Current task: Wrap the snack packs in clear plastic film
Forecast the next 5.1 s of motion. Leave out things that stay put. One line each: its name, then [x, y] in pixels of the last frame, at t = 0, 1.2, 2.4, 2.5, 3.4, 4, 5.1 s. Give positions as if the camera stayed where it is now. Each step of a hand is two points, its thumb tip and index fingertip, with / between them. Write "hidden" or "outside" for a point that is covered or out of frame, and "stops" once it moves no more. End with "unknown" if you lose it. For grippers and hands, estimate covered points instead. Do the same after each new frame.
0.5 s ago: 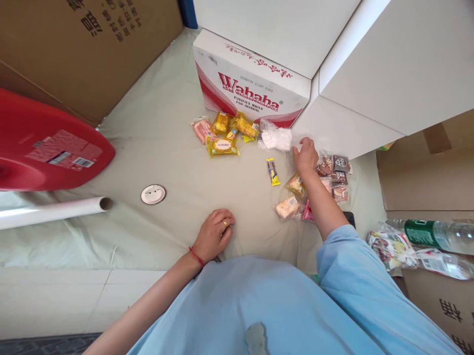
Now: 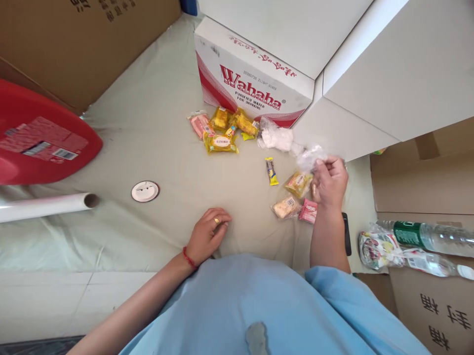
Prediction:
clear plastic film sheet: [311, 159] [247, 218] [230, 212] [234, 218] [226, 191] [222, 191] [232, 201]
left hand: [227, 222]/[233, 222] [228, 193]/[234, 198] [221, 200]/[214, 200] [220, 216]/[218, 203] [201, 197]/[190, 195] [200, 206]/[193, 202] [217, 198]/[211, 202]
right hand: [318, 159]/[320, 162] [269, 206]/[266, 212] [246, 201]/[247, 202] [258, 196]/[260, 198] [262, 192]/[259, 195] [245, 189]/[250, 191] [241, 218]/[242, 220]

